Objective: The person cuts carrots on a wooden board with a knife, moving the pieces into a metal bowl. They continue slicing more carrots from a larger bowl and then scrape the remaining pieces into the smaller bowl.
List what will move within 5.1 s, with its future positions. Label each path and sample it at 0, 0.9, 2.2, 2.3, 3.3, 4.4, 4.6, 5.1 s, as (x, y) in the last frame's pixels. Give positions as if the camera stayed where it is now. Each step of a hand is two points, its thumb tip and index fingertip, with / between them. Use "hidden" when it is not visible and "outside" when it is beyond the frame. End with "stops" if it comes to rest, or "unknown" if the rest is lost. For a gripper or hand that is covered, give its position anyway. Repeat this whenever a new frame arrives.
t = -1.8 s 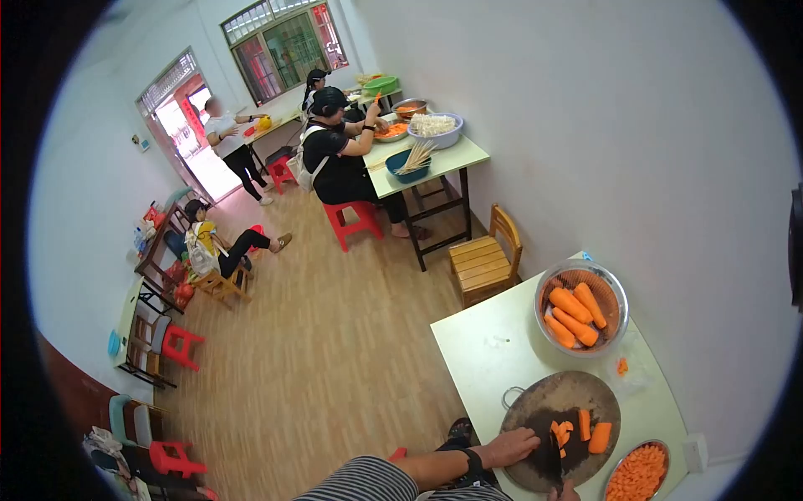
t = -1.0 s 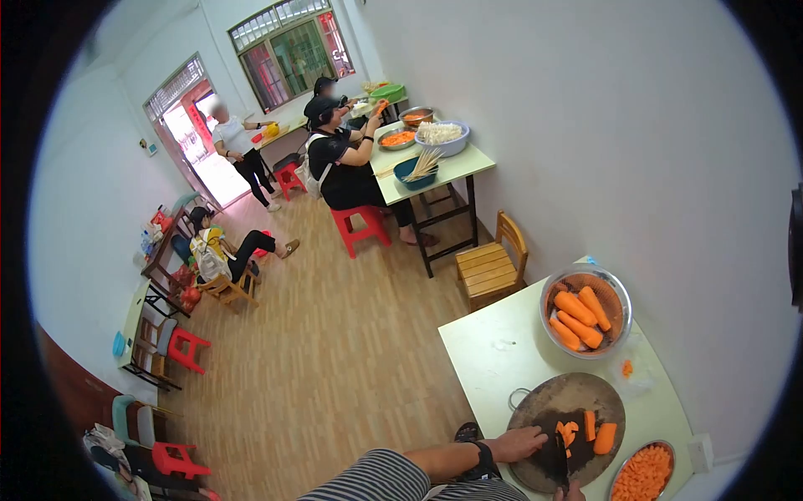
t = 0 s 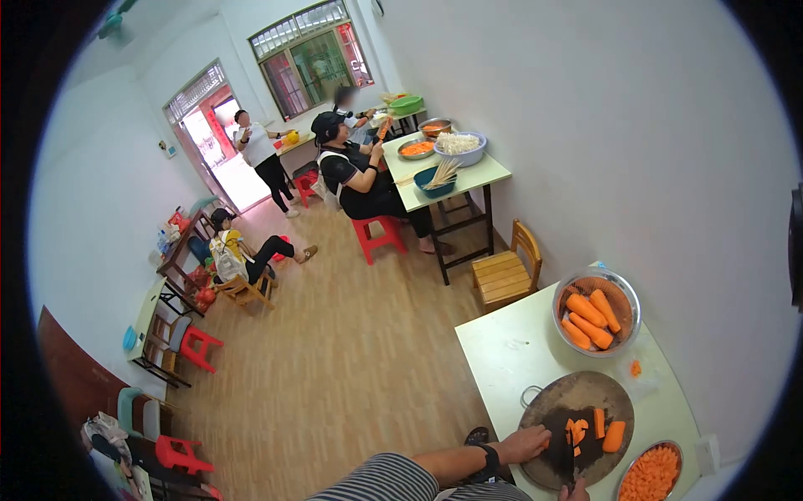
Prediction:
kitchen knife: (570, 461) (567, 462) (569, 462) (566, 468) (555, 463) (552, 465) (552, 465) (551, 457)
right hand: (564, 488)/(578, 470) (565, 490)/(579, 469) (559, 492)/(567, 486) (556, 493)/(565, 486) (549, 496)/(558, 494) (551, 493)/(557, 495) (551, 495)/(557, 495) (552, 487)/(557, 485)

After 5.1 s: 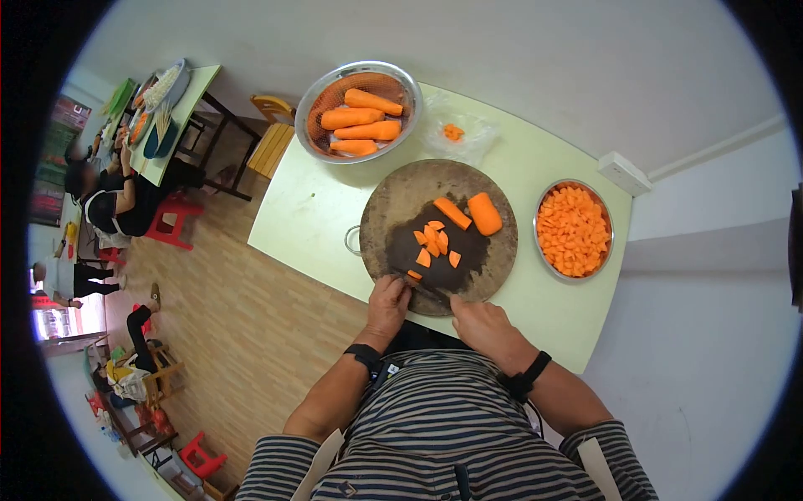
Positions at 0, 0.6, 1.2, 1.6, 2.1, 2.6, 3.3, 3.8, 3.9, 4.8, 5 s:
kitchen knife: (427, 288) (434, 297) (436, 298) (430, 292) (447, 294) (448, 299) (441, 299) (438, 300) (437, 299) (440, 290) (445, 292)
right hand: (460, 318)/(464, 310) (466, 325)/(473, 319) (468, 329)/(475, 324) (458, 321)/(465, 315) (470, 321)/(478, 316) (475, 330)/(481, 322) (463, 327)/(471, 323) (462, 327)/(469, 324) (461, 327)/(469, 324) (460, 318)/(469, 314) (462, 320)/(472, 315)

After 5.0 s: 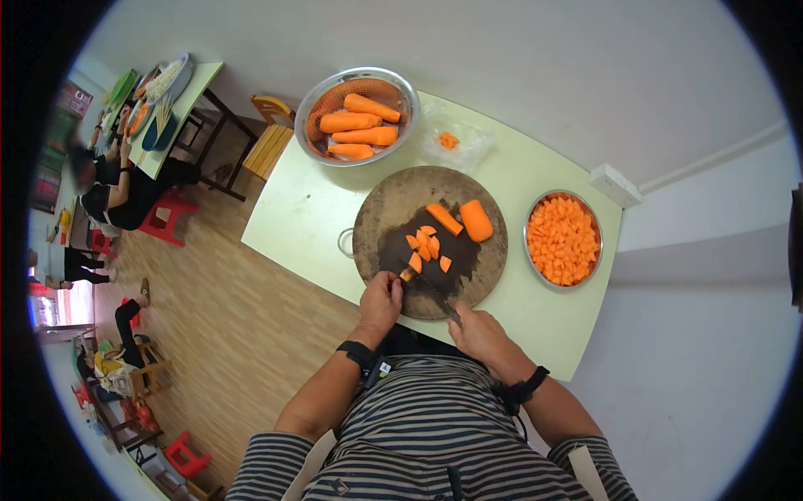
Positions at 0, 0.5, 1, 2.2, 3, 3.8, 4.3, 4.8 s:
kitchen knife: (435, 296) (442, 294) (445, 294) (481, 291) (458, 287) (433, 255) (439, 276) (442, 263)
long carrot strip: (444, 219) (444, 219) (444, 219) (444, 219) (401, 191) (392, 263) (405, 260) (403, 264)
pile of carrot wedges: (425, 245) (425, 245) (425, 245) (425, 245) (425, 245) (433, 233) stops
left hand: (397, 280)/(394, 277) (404, 275)/(398, 274) (397, 276)/(393, 275) (457, 185)/(451, 180) (404, 196)/(398, 194) (397, 277)/(384, 264) (398, 277)/(392, 265) (399, 277)/(394, 265)
right hand: (451, 323)/(461, 318) (459, 325)/(468, 321) (464, 328)/(472, 322) (491, 332)/(501, 332) (474, 320)/(483, 315) (460, 287)/(465, 276) (458, 308)/(459, 297) (466, 289)/(467, 279)

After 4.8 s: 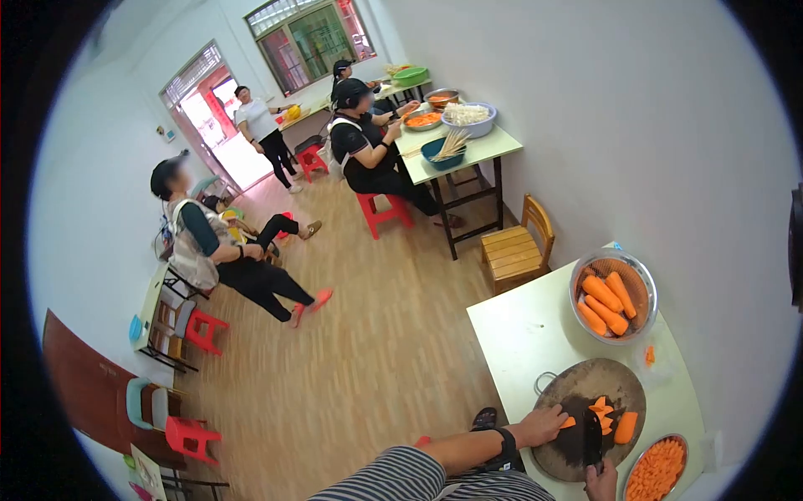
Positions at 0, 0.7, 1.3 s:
kitchen knife: (592, 441) (576, 463) (575, 465)
right hand: (592, 467)/(595, 461) (573, 486)/(583, 475) (572, 493)/(574, 493)

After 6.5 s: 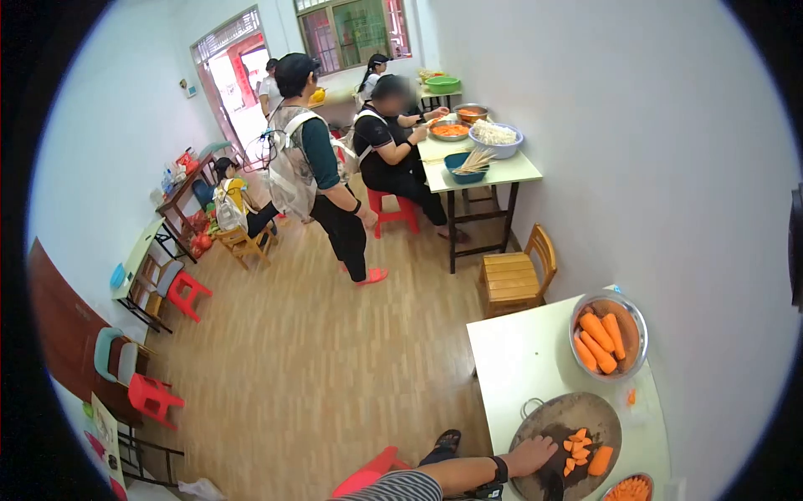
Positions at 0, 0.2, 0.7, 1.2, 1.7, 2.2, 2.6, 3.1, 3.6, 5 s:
kitchen knife: hidden (553, 496) (560, 495) (560, 496) (559, 493) (562, 492) (562, 492) (553, 484) (553, 477) (551, 478)
long carrot strip: hidden hidden hidden (543, 440) (544, 445) (541, 451) stops

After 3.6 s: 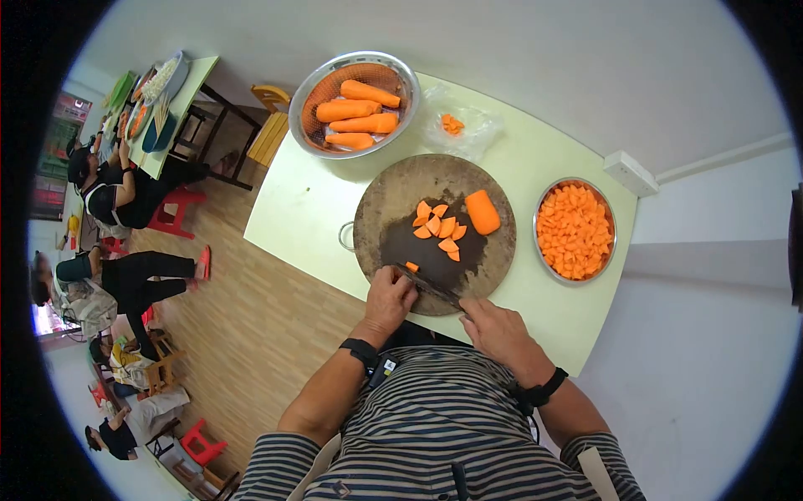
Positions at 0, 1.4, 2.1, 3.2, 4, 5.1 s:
right hand: (465, 322)/(466, 305) (465, 316)/(472, 309) (458, 304)/(465, 297) (452, 312)/(460, 305) (467, 323)/(474, 317) (460, 311)/(466, 304)

